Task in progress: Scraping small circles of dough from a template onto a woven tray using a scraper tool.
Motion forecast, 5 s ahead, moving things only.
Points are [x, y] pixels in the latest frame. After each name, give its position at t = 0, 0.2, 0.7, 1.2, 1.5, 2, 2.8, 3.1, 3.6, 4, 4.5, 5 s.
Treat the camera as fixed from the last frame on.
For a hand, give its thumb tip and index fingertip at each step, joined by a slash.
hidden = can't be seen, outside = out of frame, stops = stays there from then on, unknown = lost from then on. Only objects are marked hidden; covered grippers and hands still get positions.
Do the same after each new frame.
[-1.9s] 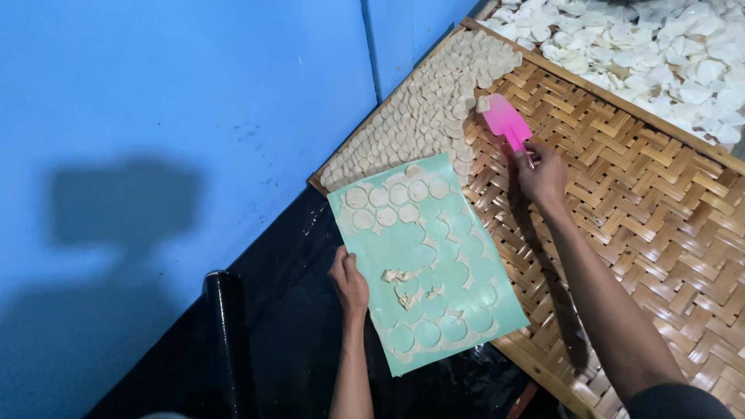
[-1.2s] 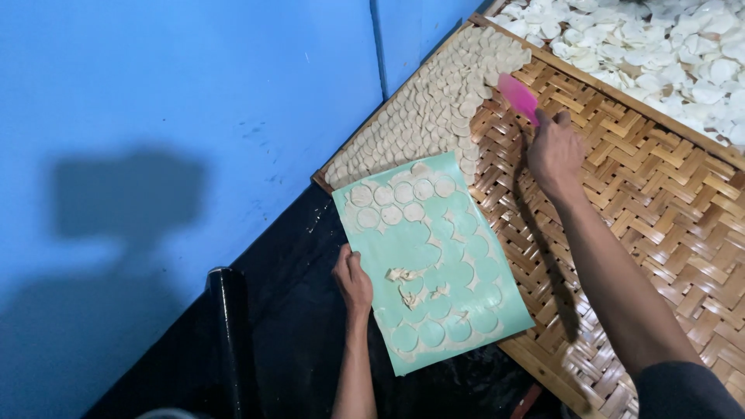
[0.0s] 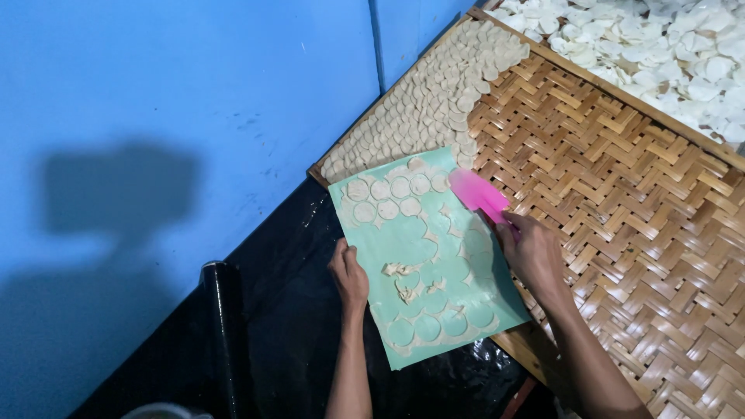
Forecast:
pink plastic scraper: [480, 194] [474, 197] [501, 147] [510, 90] [517, 83] [454, 211] [460, 217] [476, 214] [468, 217] [448, 214] [443, 222] [456, 232]
small dough circle: [440, 182] [440, 182] [478, 125] [499, 71] [492, 69] [492, 69] hidden hidden hidden hidden hidden hidden
small dough circle: [410, 206] [410, 206] [410, 206] [410, 206] [410, 206] [410, 206] [410, 206] [410, 206] [410, 206] [410, 206] [411, 215] [422, 229]
right hand: [501, 227]/[505, 216] [496, 229]/[501, 217] [518, 186]/[520, 177] [520, 117]/[527, 109] [531, 123]/[537, 100] [490, 248]/[488, 231] [494, 255]/[494, 239] [504, 251]/[507, 235] [500, 254]/[502, 238] [478, 247]/[477, 233] [478, 252]/[477, 240] [496, 256]/[490, 243]

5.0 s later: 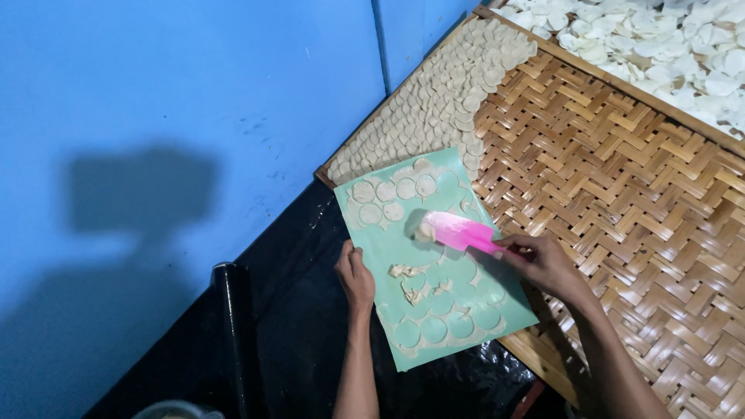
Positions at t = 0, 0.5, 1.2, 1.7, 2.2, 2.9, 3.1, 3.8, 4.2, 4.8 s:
pink plastic scraper: [460, 233] [477, 202] [461, 205] [432, 250] [480, 230] [467, 210] [499, 160] [520, 101] [520, 111] [541, 118]
small dough circle: [425, 229] [443, 195] [425, 225] [425, 225] [425, 225] [434, 198] [472, 140] [490, 94] stops
right hand: [500, 257]/[493, 244] [508, 238]/[508, 221] [500, 239]/[494, 221] [473, 280]/[465, 261] [517, 265]/[517, 248] [503, 244]/[497, 235] [522, 196]/[519, 190] [540, 127]/[544, 116] [542, 141]/[546, 127] [568, 147]/[572, 135]

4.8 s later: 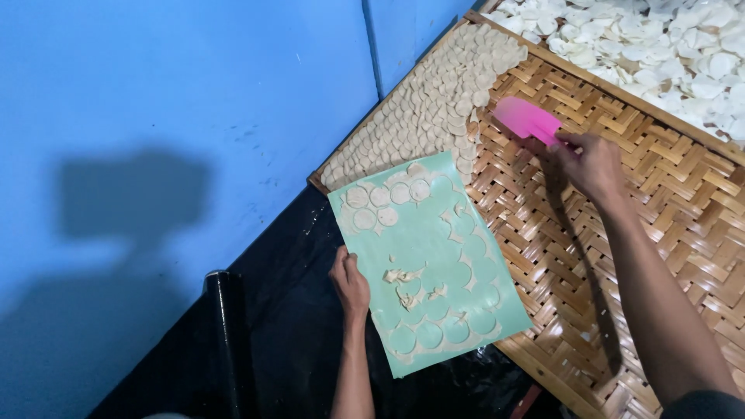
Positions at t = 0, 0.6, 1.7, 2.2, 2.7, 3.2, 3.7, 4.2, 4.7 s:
pink plastic scraper: [529, 120] [499, 128] [453, 216] [426, 217] [420, 226] [503, 147] [496, 141] [496, 139] [421, 207]
small dough circle: [388, 216] [388, 216] [388, 216] [388, 216] [385, 221] [475, 131] [465, 130] stops
right hand: [556, 148]/[560, 137] [526, 147]/[529, 140] [498, 248]/[488, 227] [465, 243]/[458, 230] [456, 252]/[451, 237] [521, 180]/[525, 170] [517, 164]/[523, 158] [522, 166]/[520, 153] [461, 235]/[456, 221]

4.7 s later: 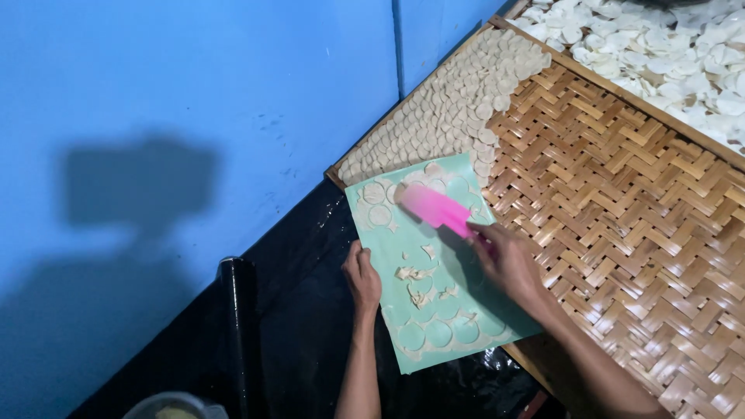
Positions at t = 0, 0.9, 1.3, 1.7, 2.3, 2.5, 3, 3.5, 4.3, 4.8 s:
pink plastic scraper: [436, 208] [409, 223] [435, 213] [521, 145] [515, 135] [527, 134] [420, 210] [411, 220] [428, 231] [433, 234]
small dough circle: [380, 215] [380, 215] [398, 202] [494, 129] [488, 125] [488, 125] hidden hidden hidden hidden
right hand: [476, 239]/[471, 224] [445, 248]/[441, 234] [467, 246]/[464, 235] [534, 180]/[540, 172] [534, 164]/[539, 151] [546, 173]/[551, 154] [452, 246]/[450, 229] [448, 250]/[443, 232] [464, 255]/[461, 242] [471, 266]/[465, 247]

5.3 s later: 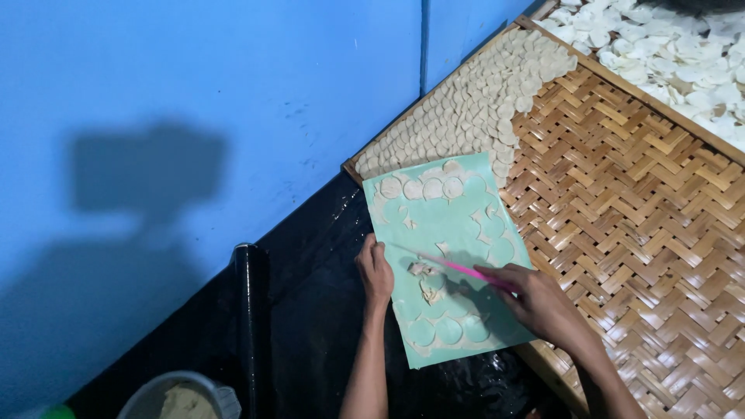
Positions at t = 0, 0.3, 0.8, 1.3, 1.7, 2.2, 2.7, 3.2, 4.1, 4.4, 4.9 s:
pink plastic scraper: [456, 267] [438, 204] [427, 202] [421, 198] [432, 198] [547, 144] [543, 132] [505, 176] [506, 204] [499, 204] [519, 205]
small dough circle: [390, 187] [390, 187] [390, 187] [390, 187] [400, 184] [522, 123] [521, 117] [517, 120] hidden hidden hidden
right hand: [496, 295]/[473, 271] [466, 246]/[465, 222] [456, 237]/[451, 215] [453, 231]/[449, 212] [461, 232]/[456, 222] [555, 179]/[563, 171] [554, 165]/[560, 149] [529, 217]/[533, 199] [531, 244]/[536, 227] [525, 246]/[527, 227] [541, 249]/[547, 228]

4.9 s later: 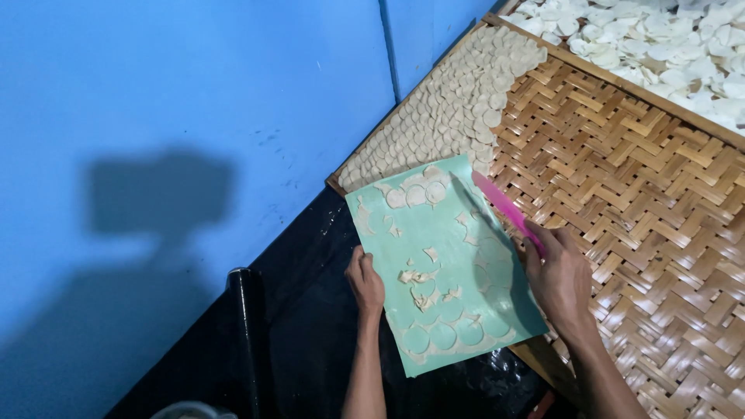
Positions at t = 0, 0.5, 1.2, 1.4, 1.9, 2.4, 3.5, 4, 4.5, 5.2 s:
pink plastic scraper: [502, 203] [490, 244] [478, 206] [475, 203] [474, 198] [466, 200] [524, 140] [528, 143] [464, 206] [474, 204]
small dough circle: [435, 192] [435, 192] [435, 192] [435, 192] [435, 192] [435, 192] [497, 124] [492, 126] hidden hidden
right hand: [527, 244]/[531, 223] [525, 296]/[518, 268] [505, 244]/[504, 228] [502, 235]/[501, 224] [501, 235]/[501, 220] [496, 232]/[495, 218] [539, 169]/[544, 164] [545, 190]/[548, 169] [489, 240]/[491, 225] [505, 244]/[506, 228]

